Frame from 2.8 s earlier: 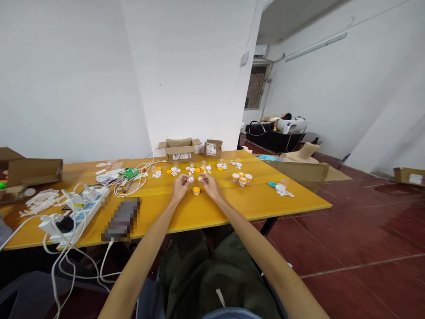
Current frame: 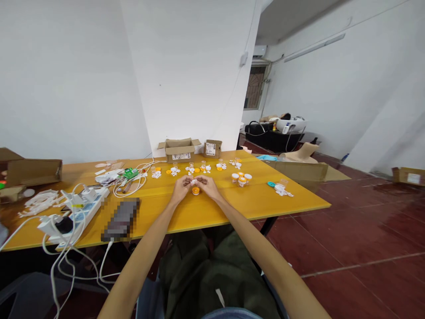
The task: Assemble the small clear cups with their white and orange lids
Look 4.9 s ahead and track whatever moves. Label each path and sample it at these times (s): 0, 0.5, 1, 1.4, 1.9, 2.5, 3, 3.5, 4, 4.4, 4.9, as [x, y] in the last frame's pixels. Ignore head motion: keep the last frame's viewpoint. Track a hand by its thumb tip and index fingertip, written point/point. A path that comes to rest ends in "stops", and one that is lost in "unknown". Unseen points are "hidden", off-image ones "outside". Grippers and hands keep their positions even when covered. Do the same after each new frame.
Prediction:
left hand: [196, 184]/[193, 182] [196, 184]/[193, 182] [195, 183]/[193, 182] [195, 183]/[192, 181] [191, 178]/[189, 179] [200, 193]/[195, 188] stops

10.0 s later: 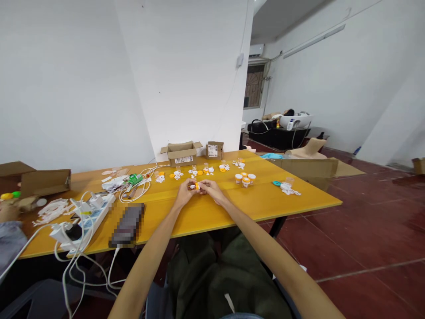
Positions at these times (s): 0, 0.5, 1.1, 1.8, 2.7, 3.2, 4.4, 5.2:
right hand: [195, 184]/[196, 186] [195, 181]/[196, 188] [196, 179]/[198, 191] [196, 176]/[200, 194] [195, 178]/[199, 194] [195, 183]/[195, 186] [195, 185]/[197, 187] [195, 183]/[198, 190]

